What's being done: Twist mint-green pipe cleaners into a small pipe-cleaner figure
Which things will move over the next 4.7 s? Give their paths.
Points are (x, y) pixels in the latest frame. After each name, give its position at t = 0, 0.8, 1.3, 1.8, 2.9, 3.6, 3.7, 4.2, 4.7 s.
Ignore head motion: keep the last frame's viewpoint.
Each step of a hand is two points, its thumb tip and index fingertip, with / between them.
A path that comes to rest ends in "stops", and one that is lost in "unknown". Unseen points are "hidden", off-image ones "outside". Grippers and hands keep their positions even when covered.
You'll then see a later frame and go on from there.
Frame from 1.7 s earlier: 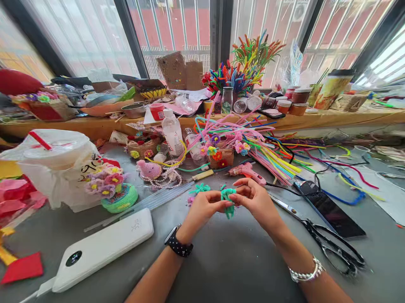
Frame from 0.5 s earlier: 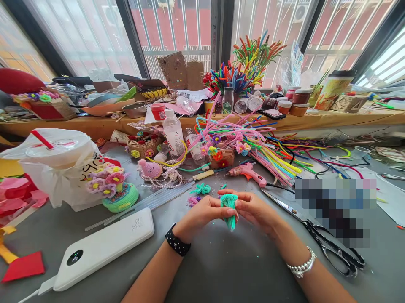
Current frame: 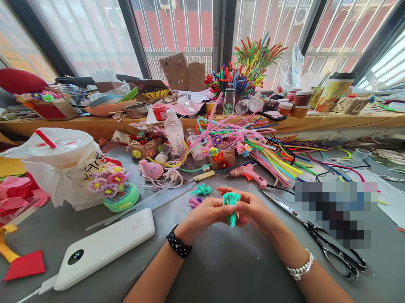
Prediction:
mint-green pipe-cleaner bundle: (232, 205) (216, 186) (217, 189) (221, 190) (229, 195) (230, 199) (231, 199) (230, 196) (228, 193)
left hand: (237, 208)/(242, 220) (223, 188)/(226, 190) (218, 186)/(220, 186) (229, 193)/(230, 192) (232, 195)/(232, 203) (232, 198)/(232, 205) (232, 198)/(233, 206) (232, 196)/(229, 209) (231, 194)/(230, 207)
right hand: (235, 205)/(224, 201) (223, 201)/(222, 198) (230, 197)/(229, 200) (230, 193)/(229, 196) (231, 192)/(230, 190) (232, 195)/(233, 192) (232, 194)/(234, 192) (231, 192)/(235, 192) (235, 190)/(233, 184)

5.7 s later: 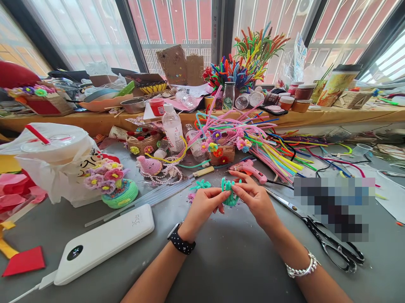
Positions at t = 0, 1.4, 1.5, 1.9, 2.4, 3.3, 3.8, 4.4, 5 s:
mint-green pipe-cleaner bundle: (230, 192) (232, 195) (232, 194) (230, 194) (231, 196) (232, 196) (224, 189) (226, 203) (224, 195)
left hand: (232, 192)/(225, 208) (235, 196)/(237, 200) (235, 196)/(236, 196) (234, 194)/(238, 202) (235, 196)/(233, 208) (235, 196)/(233, 209) (227, 189)/(227, 202) (227, 203)/(227, 215) (229, 193)/(228, 198)
right hand: (233, 187)/(226, 188) (231, 189)/(226, 190) (231, 189)/(226, 190) (232, 188)/(227, 196) (234, 188)/(231, 188) (239, 182)/(234, 185) (232, 191)/(231, 194) (232, 200)/(228, 201) (232, 193)/(232, 195)

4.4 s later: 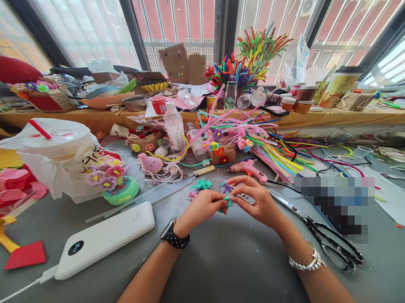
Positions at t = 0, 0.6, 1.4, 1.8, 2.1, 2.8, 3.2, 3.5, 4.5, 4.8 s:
mint-green pipe-cleaner bundle: (227, 201) (225, 194) (223, 189) (230, 198) (234, 202) (236, 207) (228, 186) (227, 185) (225, 186) (229, 187)
left hand: (228, 201)/(227, 214) (230, 192)/(229, 197) (231, 189)/(229, 190) (235, 202)/(234, 199) (237, 205)/(235, 202) (237, 211)/(232, 205) (227, 188)/(222, 188) (224, 184)/(220, 184) (233, 192)/(231, 183) (235, 192)/(237, 193)
right hand: (233, 198)/(229, 200) (233, 191)/(233, 194) (234, 187)/(234, 190) (236, 193)/(237, 198) (238, 196)/(239, 201) (234, 196)/(235, 202) (231, 191)/(231, 196) (230, 193)/(228, 199) (235, 191)/(233, 193) (236, 194)/(237, 200)

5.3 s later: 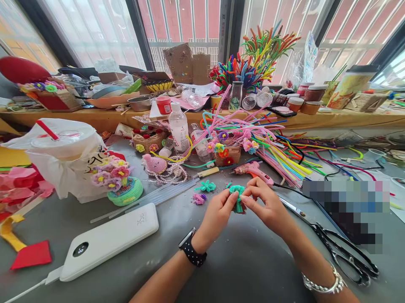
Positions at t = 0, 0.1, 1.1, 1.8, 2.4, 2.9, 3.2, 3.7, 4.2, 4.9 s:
mint-green pipe-cleaner bundle: (237, 197) (237, 197) (246, 193) (240, 196) (238, 201) (237, 197) (237, 198) (240, 195) (240, 194) (235, 184)
left hand: (240, 193)/(242, 204) (240, 194)/(242, 205) (244, 202)/(248, 203) (240, 200)/(242, 199) (235, 195)/(236, 199) (232, 191)/(233, 196) (230, 190)/(230, 195) (235, 193)/(233, 193) (236, 201)/(237, 203) (236, 195)/(237, 201)
right hand: (243, 197)/(243, 207) (243, 197)/(243, 205) (251, 187)/(248, 183) (244, 191)/(242, 191) (239, 195)/(241, 198) (235, 195)/(233, 193) (237, 199)/(233, 197) (241, 189)/(239, 189) (243, 190)/(240, 189) (239, 196)/(235, 197)

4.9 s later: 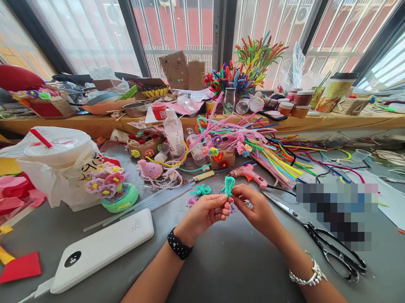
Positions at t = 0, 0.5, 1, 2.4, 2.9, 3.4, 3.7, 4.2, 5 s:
mint-green pipe-cleaner bundle: (229, 187) (228, 185) (229, 184) (236, 196) (235, 194) (235, 191) (234, 191) (237, 194) (233, 197)
left hand: (230, 198)/(231, 204) (221, 194)/(225, 193) (226, 193)/(230, 198) (230, 201)/(234, 196) (229, 200)/(232, 196) (226, 199)/(229, 195) (223, 197)/(228, 195) (228, 198)/(234, 196) (236, 201)/(233, 201)
right hand: (233, 199)/(229, 200) (235, 200)/(234, 205) (230, 199)/(231, 207) (237, 189)/(236, 194) (239, 187)/(235, 189) (231, 193)/(231, 182) (231, 197)/(229, 179) (234, 193)/(232, 195) (236, 190)/(244, 206)

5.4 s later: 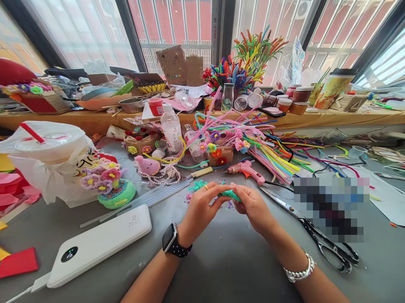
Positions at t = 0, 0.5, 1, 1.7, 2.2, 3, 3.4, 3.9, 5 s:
left hand: (228, 197)/(234, 190) (227, 193)/(227, 189) (227, 194)/(227, 191) (225, 193)/(223, 192) (229, 194)/(224, 195) (227, 192)/(223, 191) (225, 190)/(221, 191) (227, 198)/(224, 195) (223, 187)/(219, 195)
right hand: (233, 184)/(235, 199) (236, 194)/(227, 184) (230, 191)/(233, 205) (240, 190)/(233, 175) (232, 195)/(227, 198) (235, 189)/(229, 191) (231, 203)/(223, 188) (233, 193)/(228, 185) (237, 193)/(230, 189)

